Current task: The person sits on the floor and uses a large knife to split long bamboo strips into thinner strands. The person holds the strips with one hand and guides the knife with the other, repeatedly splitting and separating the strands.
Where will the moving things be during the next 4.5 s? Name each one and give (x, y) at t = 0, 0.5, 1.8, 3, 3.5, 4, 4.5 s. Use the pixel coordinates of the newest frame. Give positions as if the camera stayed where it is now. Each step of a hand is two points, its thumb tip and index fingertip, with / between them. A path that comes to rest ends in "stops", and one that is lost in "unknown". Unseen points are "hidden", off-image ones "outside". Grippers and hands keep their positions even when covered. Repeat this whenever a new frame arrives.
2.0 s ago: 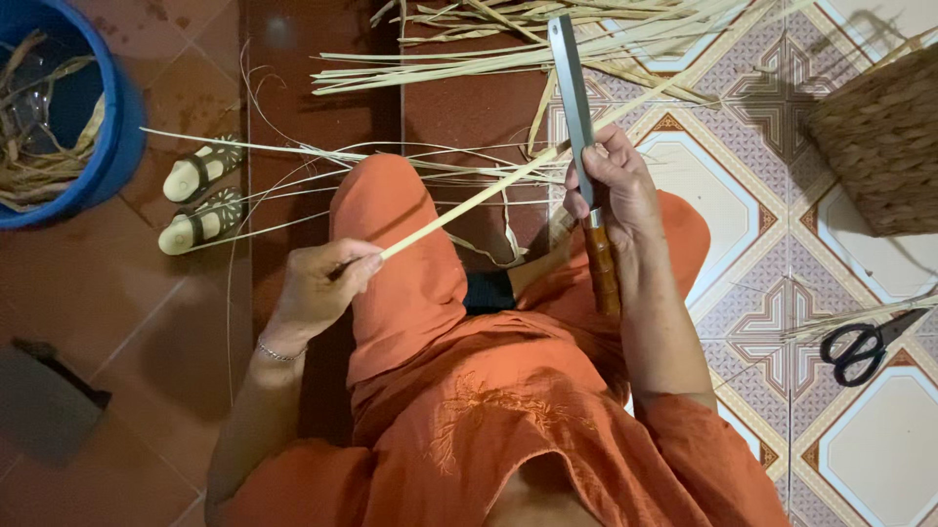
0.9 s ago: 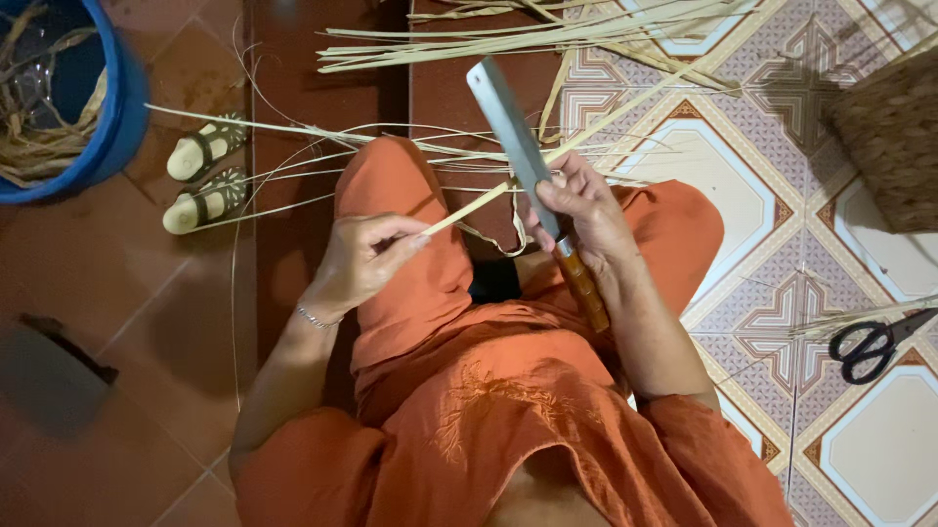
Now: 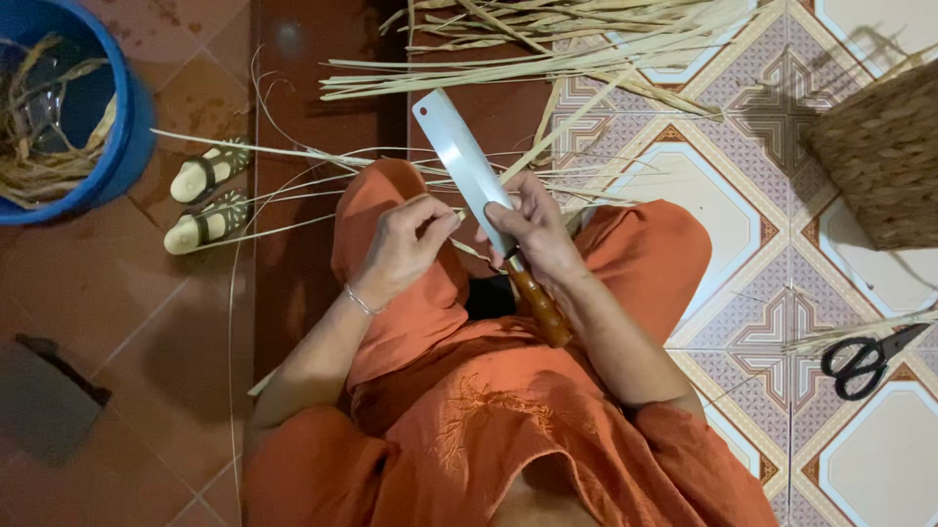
large knife with wooden handle: (494, 217) (544, 197) (597, 201) (579, 196) (619, 186) (653, 171) (605, 189)
long pale bamboo strip: (501, 181) (496, 199) (298, 3) (592, 149) (568, 167) (508, 171) (465, 191)
left hand: (454, 222)/(454, 220) (411, 254)/(416, 261) outside (528, 161)/(510, 163) (516, 181)/(520, 182) (476, 178)/(485, 169) (519, 183)/(517, 186)
right hand: (492, 206)/(500, 196) (542, 182)/(546, 175) (599, 195)/(582, 135) (581, 188)/(582, 166) (631, 174)/(633, 160) (656, 157)/(663, 149) (609, 182)/(617, 166)

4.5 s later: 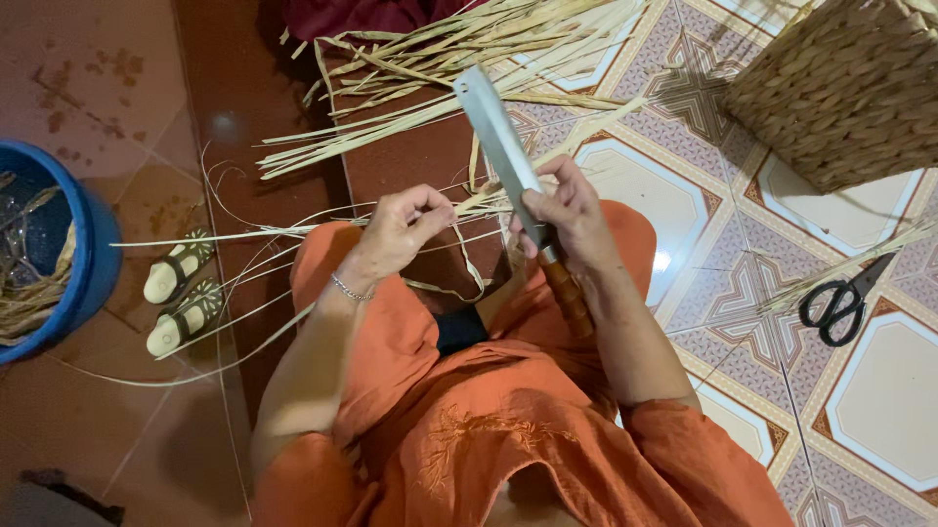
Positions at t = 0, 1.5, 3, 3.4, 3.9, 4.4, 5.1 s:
large knife with wooden handle: (525, 202) (562, 194) (572, 243) (567, 251) (566, 249) (542, 249) (566, 229)
long pale bamboo strip: (399, 236) (290, 263) (278, 242) (286, 240) (284, 230) (296, 240) (334, 273)
left hand: (450, 214)/(451, 216) (453, 184)/(448, 177) (489, 240)/(498, 225) (489, 247)/(502, 235) (494, 252)/(502, 238) (512, 262)/(498, 218) (490, 250)/(497, 242)
right hand: (524, 195)/(531, 177) (555, 178)/(547, 142) (608, 244)/(529, 218) (600, 259)/(525, 223) (597, 258)/(517, 233) (575, 263)/(516, 245) (597, 245)/(514, 216)

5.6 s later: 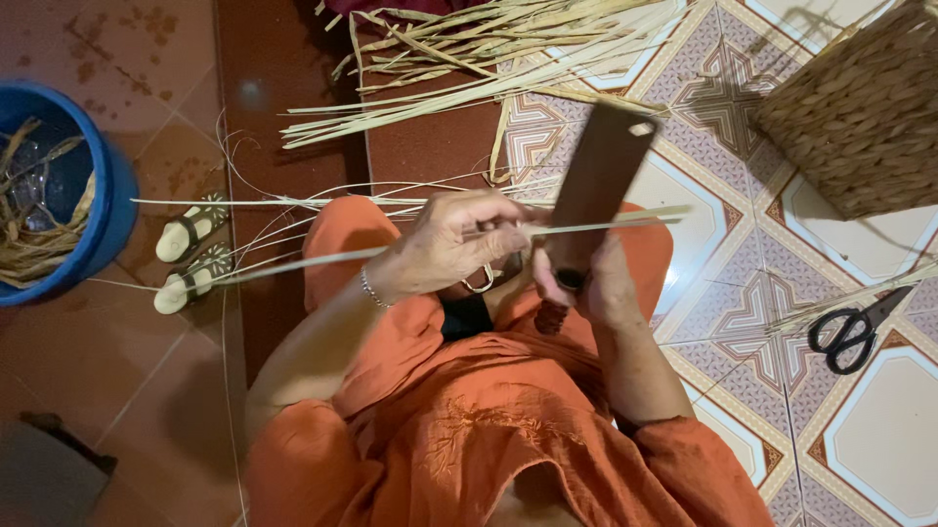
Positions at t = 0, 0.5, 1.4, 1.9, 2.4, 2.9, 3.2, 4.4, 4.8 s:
large knife with wooden handle: (588, 220) (603, 216) (528, 228) (461, 393) (509, 410) (655, 170) (672, 143) (543, 153) (486, 140)
long pale bamboo strip: (374, 252) (387, 248) (417, 228) (429, 351) (437, 344) (416, 219) (411, 190) (423, 146) (428, 144)
left hand: (524, 236)/(530, 226) (520, 234)/(525, 229) (471, 240)/(473, 233) (421, 345)/(429, 331) (440, 326)/(442, 313) (417, 221)/(413, 221) (404, 194)/(406, 192) (421, 152)/(420, 151) (426, 150)/(422, 153)
right hand: (617, 234)/(526, 221) (628, 236)/(532, 216) (578, 237)/(506, 232) (551, 388)/(470, 369) (583, 405)/(496, 385) (711, 163)/(621, 182) (724, 125)/(659, 143) (571, 135)/(530, 147) (487, 136)/(475, 143)

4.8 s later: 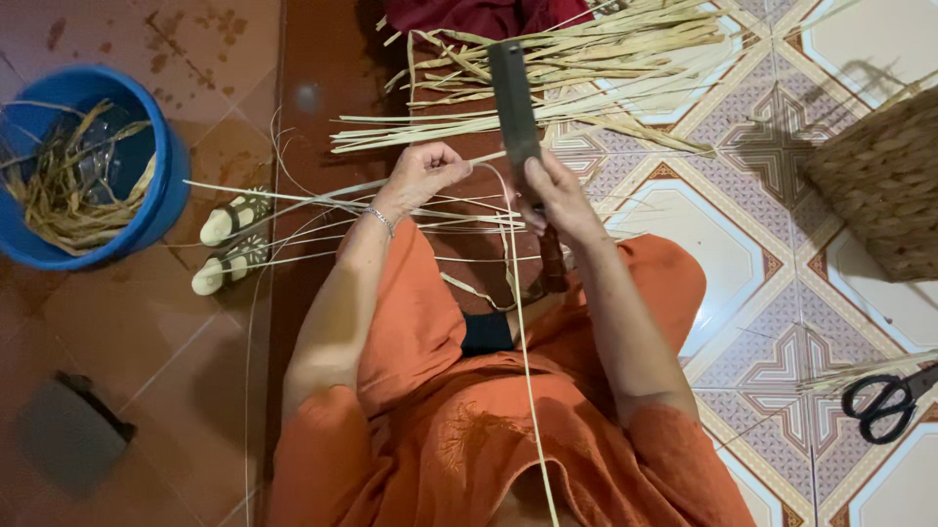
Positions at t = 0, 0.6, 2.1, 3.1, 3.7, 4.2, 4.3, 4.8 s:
large knife with wooden handle: (528, 164) (565, 155) (599, 109) (605, 116) (539, 152) (580, 135) (559, 149) (531, 170)
long pale bamboo strip: (471, 162) (446, 160) (506, 137) (517, 145) (521, 147) (516, 151) (514, 157) (511, 167)
left hand: (467, 168)/(463, 170) (440, 165)/(441, 168) (491, 147)/(496, 138) (489, 162)/(498, 158) (507, 156)/(516, 163) (486, 172)/(495, 170) (492, 172)/(502, 172) (496, 178)/(501, 176)
right hand: (530, 160)/(516, 166) (562, 136)/(552, 144) (588, 120)/(574, 98) (589, 126)/(574, 104) (528, 165)/(522, 154) (567, 141)/(556, 125) (545, 155)/(539, 151) (520, 180)/(511, 165)

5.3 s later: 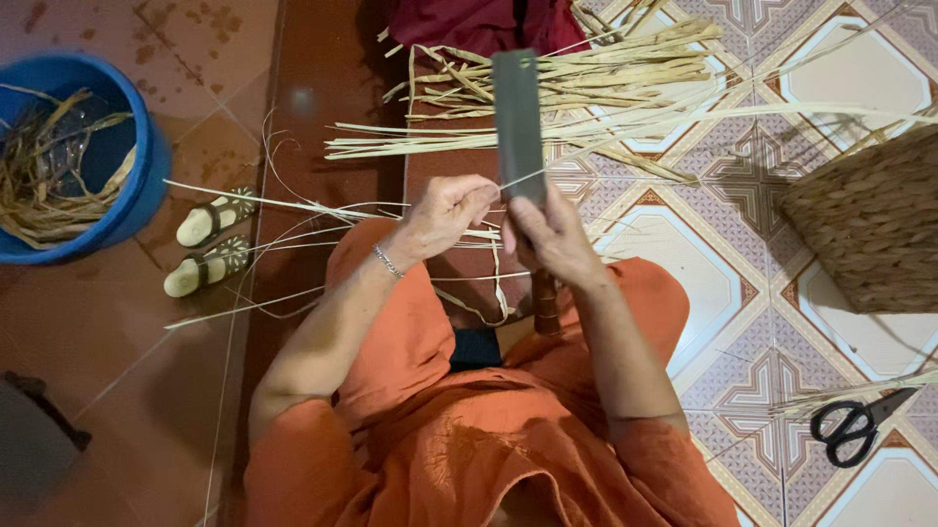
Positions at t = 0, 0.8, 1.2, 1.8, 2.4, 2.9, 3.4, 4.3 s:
large knife with wooden handle: (528, 187) (517, 191) (544, 178) (507, 191) (528, 181) (541, 170) (488, 208) (471, 199)
long pale bamboo strip: (507, 184) (500, 189) (493, 185) (493, 188) (485, 195) (469, 195) (477, 199) (454, 199)
left hand: (494, 192)/(500, 203) (484, 199)/(491, 200) (470, 203)/(471, 186) (484, 198)/(490, 203) (467, 202)/(475, 208) (452, 213)/(461, 205) (467, 210)/(473, 217) (444, 210)/(445, 199)
right hand: (516, 199)/(509, 189) (505, 201)/(500, 199) (531, 185)/(527, 177) (496, 205)/(490, 196) (518, 194)/(509, 179) (528, 177)/(520, 165) (472, 215)/(468, 207) (459, 209)/(451, 197)

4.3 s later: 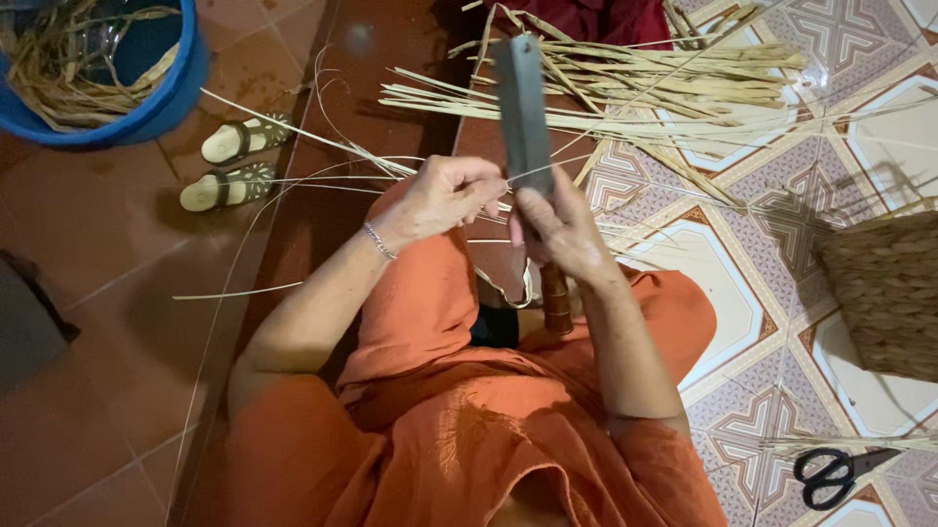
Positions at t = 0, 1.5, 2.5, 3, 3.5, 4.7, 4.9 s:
large knife with wooden handle: (535, 181) (525, 180) (501, 184) (466, 266) (501, 264) (677, 253) (678, 254)
long pale bamboo strip: (513, 177) (491, 172) (504, 141) (489, 100) (281, 48) (295, 109) (296, 114)
left hand: (498, 186)/(500, 174) (477, 191)/(485, 189) (537, 131)/(517, 142) (539, 78)/(522, 91) (412, 44)/(391, 51) unknown
right hand: (521, 189)/(512, 174) (512, 184)/(505, 172) (483, 182)/(475, 172) (432, 257)/(432, 219) (492, 269)/(476, 264) (716, 231)/(694, 221) (721, 230)/(702, 220)

